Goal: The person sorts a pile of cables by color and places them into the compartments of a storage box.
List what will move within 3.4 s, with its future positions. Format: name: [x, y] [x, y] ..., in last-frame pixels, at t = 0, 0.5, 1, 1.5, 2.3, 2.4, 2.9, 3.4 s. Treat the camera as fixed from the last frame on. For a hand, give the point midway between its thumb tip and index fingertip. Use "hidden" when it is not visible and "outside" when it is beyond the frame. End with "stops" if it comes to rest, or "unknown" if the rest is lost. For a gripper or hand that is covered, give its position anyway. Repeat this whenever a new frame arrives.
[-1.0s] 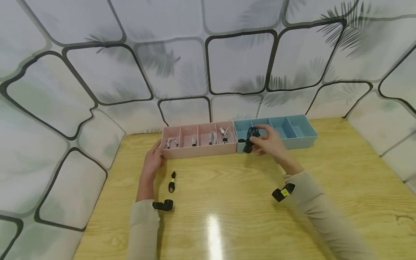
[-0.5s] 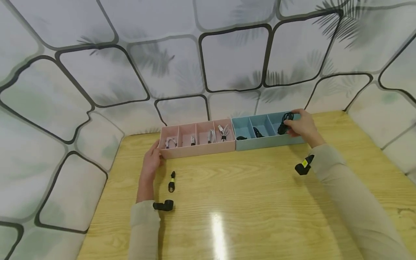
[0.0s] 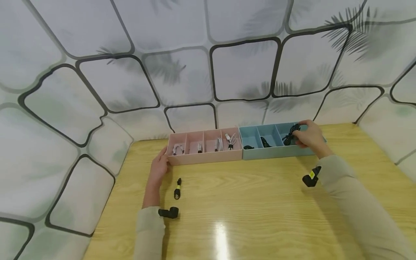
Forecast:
black cable with yellow tie: [178, 189] [178, 189] [178, 189] [178, 189] [187, 188] [191, 188] [220, 181] [275, 158]
right hand: [297, 127] [265, 135] [201, 174] [176, 187] [184, 194] [188, 193] [220, 188] [275, 160]

